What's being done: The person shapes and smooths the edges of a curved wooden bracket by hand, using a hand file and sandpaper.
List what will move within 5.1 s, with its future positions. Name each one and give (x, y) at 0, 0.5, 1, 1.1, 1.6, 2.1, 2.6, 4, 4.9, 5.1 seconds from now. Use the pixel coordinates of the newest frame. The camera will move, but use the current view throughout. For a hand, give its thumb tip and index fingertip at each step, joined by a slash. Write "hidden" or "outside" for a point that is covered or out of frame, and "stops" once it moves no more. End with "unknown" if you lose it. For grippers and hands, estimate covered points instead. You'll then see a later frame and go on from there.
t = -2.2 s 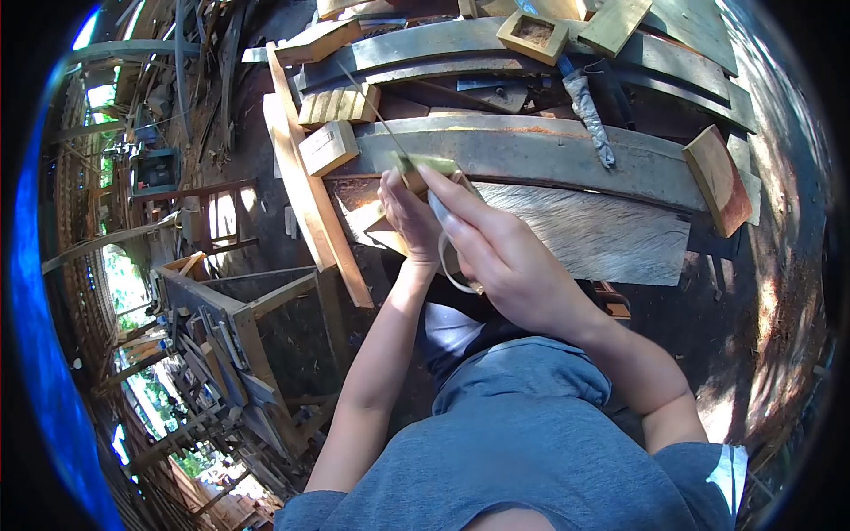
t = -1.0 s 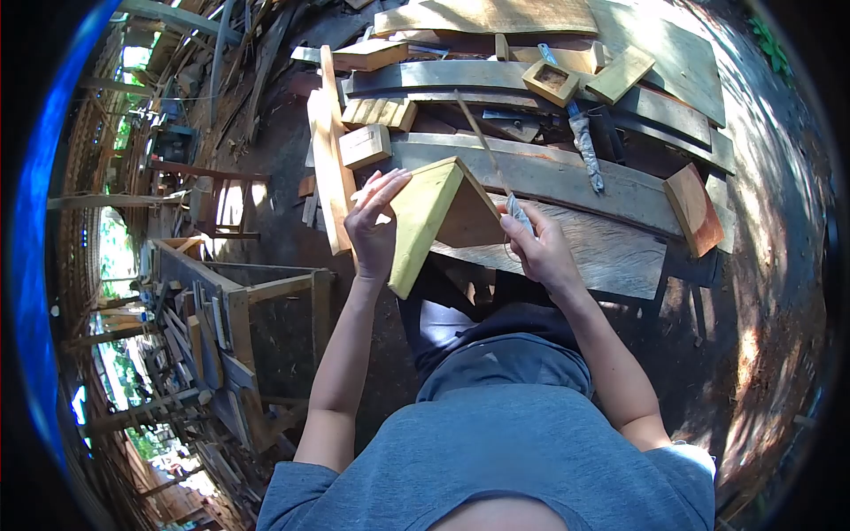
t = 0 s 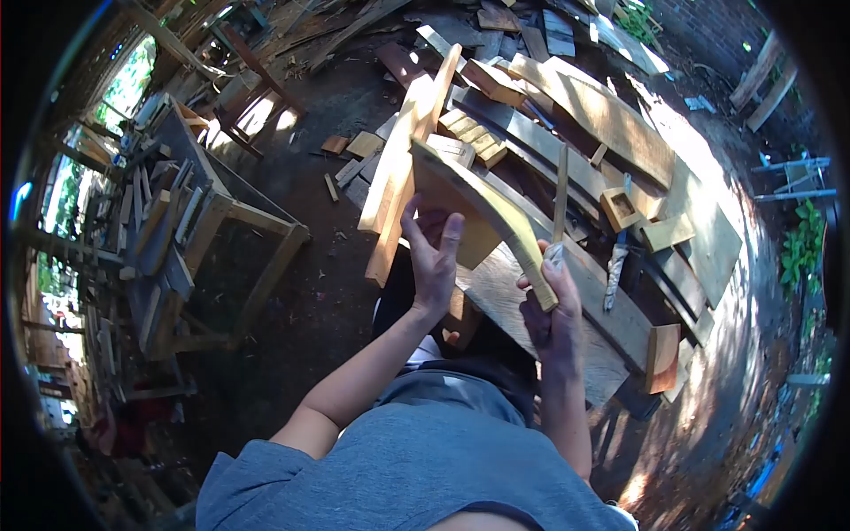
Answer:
curved wooden bracket: (471, 212) (489, 237) (493, 239) (497, 231) (512, 282) (489, 270) (522, 269) stops
thin hand file with wrapped handle: (558, 228) (535, 260) (536, 256) (543, 238) (577, 238) (549, 230) (537, 243) (532, 249) (526, 259) (532, 267)
left hand: (454, 217)/(425, 194) (523, 233)/(492, 194) (501, 210)/(495, 180) (495, 233)/(509, 201) (520, 254)/(522, 245) (492, 253)/(506, 238) (523, 254)/(523, 236) (524, 253)/(521, 241) stops
right hand: (547, 263)/(538, 244) (532, 271)/(512, 265) (531, 265)/(516, 260) (534, 252)/(526, 247) (568, 251)/(556, 246) (543, 261)/(526, 243) (537, 299)/(542, 267) (530, 292)/(521, 269) (523, 290)/(522, 267) (536, 324)/(527, 291)

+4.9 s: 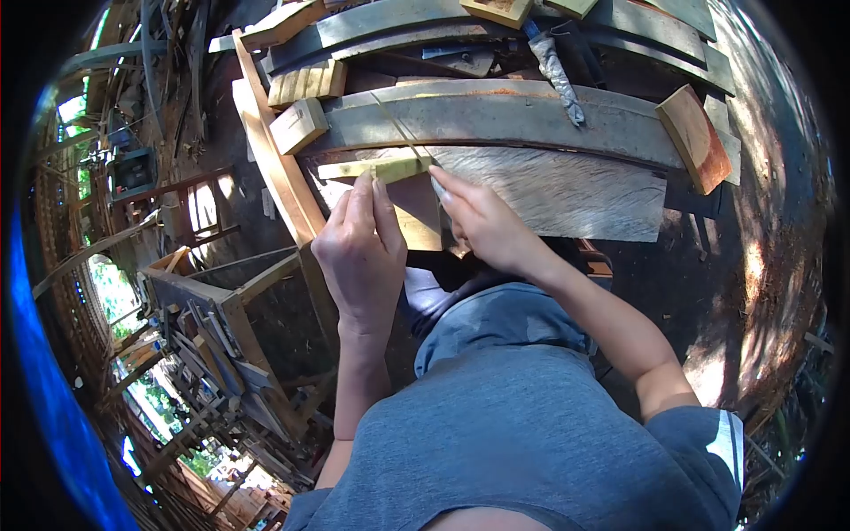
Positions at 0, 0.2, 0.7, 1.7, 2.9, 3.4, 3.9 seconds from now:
curved wooden bracket: (401, 196) (401, 196) (408, 197) (334, 132) (340, 77) (319, 82) (320, 83)
thin hand file with wrapped handle: (422, 159) (412, 181) (421, 155) (411, 106) (330, 82) (296, 152) (288, 105)
left hand: (380, 186)/(374, 170) (380, 186)/(373, 171) (390, 172)/(374, 158) (332, 134)/(317, 133) (316, 84)/(343, 58) (291, 93)/(302, 72) (293, 96)/(306, 75)
right hand: (441, 198)/(432, 165) (462, 245)/(437, 204) (442, 194)/(432, 173) (420, 136)/(411, 115) (376, 137)/(358, 94) (367, 212)/(330, 161) (350, 156)/(323, 112)

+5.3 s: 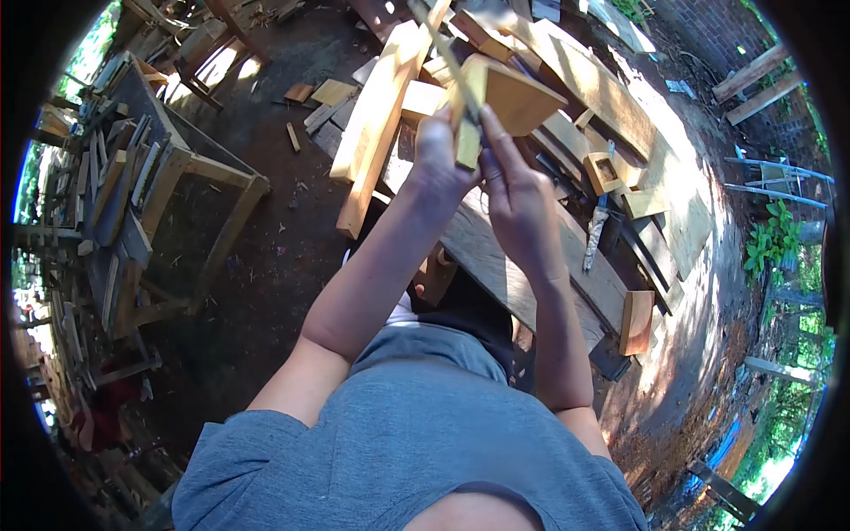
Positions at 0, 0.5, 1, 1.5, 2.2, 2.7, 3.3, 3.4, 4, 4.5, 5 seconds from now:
curved wooden bracket: (489, 101) (474, 108) (497, 144) (499, 147) (556, 112) (536, 105) (545, 152) stops
thin hand file with wrapped handle: (464, 86) (437, 150) (450, 181) (486, 140) (549, 108) (536, 90) (525, 159) (509, 157) (536, 147) (546, 139) (529, 164)
left hand: (448, 104)/(479, 103) (432, 114)/(450, 122) (461, 136)/(481, 137) (472, 143)/(497, 146) (526, 106)/(552, 114) (512, 97)/(536, 96) (520, 140)/(535, 151) (522, 138)/(538, 151) stops
right hand: (482, 157)/(484, 112) (485, 235)/(478, 174) (484, 262)/(476, 214) (505, 197)/(501, 161) (556, 152)/(554, 123) (542, 127)/(542, 102) (530, 215)/(537, 174) (519, 225)/(519, 186) (537, 203)/(542, 168) (545, 190)/(555, 157) (528, 229)/(532, 194)

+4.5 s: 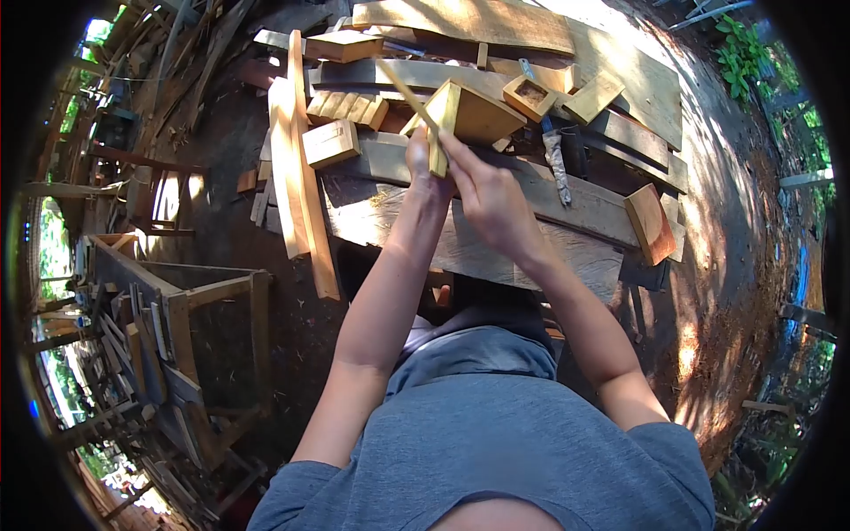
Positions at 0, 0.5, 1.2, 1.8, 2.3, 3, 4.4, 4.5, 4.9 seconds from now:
thin hand file with wrapped handle: (426, 117) (425, 153) (437, 129) (461, 89) (459, 91) (433, 142) (453, 131) (445, 134) (450, 125)
left hand: (417, 116)/(444, 118) (417, 118)/(444, 122) (422, 127)/(445, 127) (428, 126)/(452, 126) (438, 163)/(426, 122) (435, 151)/(432, 144) (450, 153)/(443, 134) (447, 154)/(438, 143) (446, 155)/(441, 133)
right hand: (457, 166)/(448, 127) (461, 217)/(447, 178) (466, 198)/(457, 163) (477, 128)/(471, 104) (469, 125)/(465, 97) (457, 201)/(449, 161) (466, 189)/(466, 148) (468, 193)/(464, 153) (470, 177)/(466, 140)

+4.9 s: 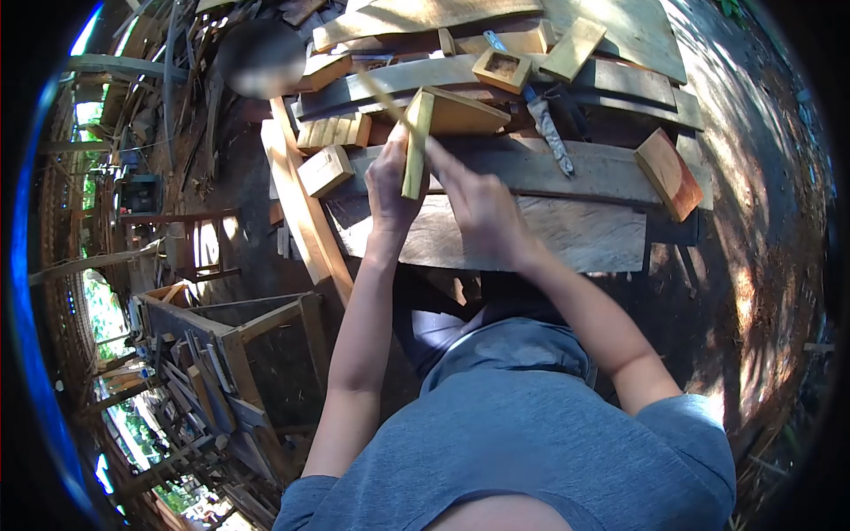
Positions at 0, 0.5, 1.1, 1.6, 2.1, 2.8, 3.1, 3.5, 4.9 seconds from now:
curved wooden bracket: (433, 122) (426, 123) (431, 119) (426, 121) (432, 124) (421, 142) (432, 157) (411, 188) (415, 169)
thin hand file with wrapped handle: (412, 130) (423, 92) (412, 154) (428, 89) (407, 138) (464, 96) (467, 89) (409, 138) (407, 164)
left hand: (425, 157)/(414, 136) (426, 154)/(413, 140) (424, 149)/(415, 141) (425, 152)/(416, 138) (423, 158)/(412, 145) (401, 160)/(397, 95) (415, 149)/(416, 111) (387, 201)/(384, 170) (432, 204)/(387, 141)
right hand: (446, 176)/(433, 140) (447, 132)/(441, 109) (453, 209)/(439, 173) (448, 128)/(441, 104) (443, 193)/(430, 154) (479, 133)/(480, 114) (477, 126)/(478, 106) (436, 170)/(430, 163) (443, 211)/(430, 177)

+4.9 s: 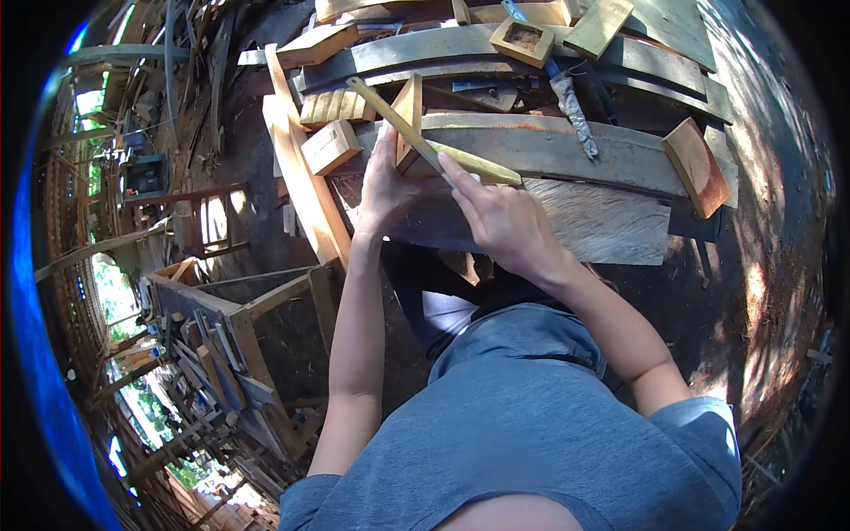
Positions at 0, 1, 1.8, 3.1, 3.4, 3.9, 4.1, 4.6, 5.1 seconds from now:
thin hand file with wrapped handle: (418, 143) (412, 91) (414, 125) (411, 83) (411, 130) (422, 77) (410, 138) (410, 101) (411, 99)
right hand: (458, 195)/(444, 158) (441, 122)/(430, 95) (454, 165)/(441, 139) (445, 124)/(437, 99) (455, 162)/(439, 133) (446, 108)/(440, 86) (453, 168)/(435, 134) (445, 140)/(434, 109) (440, 130)/(427, 99)

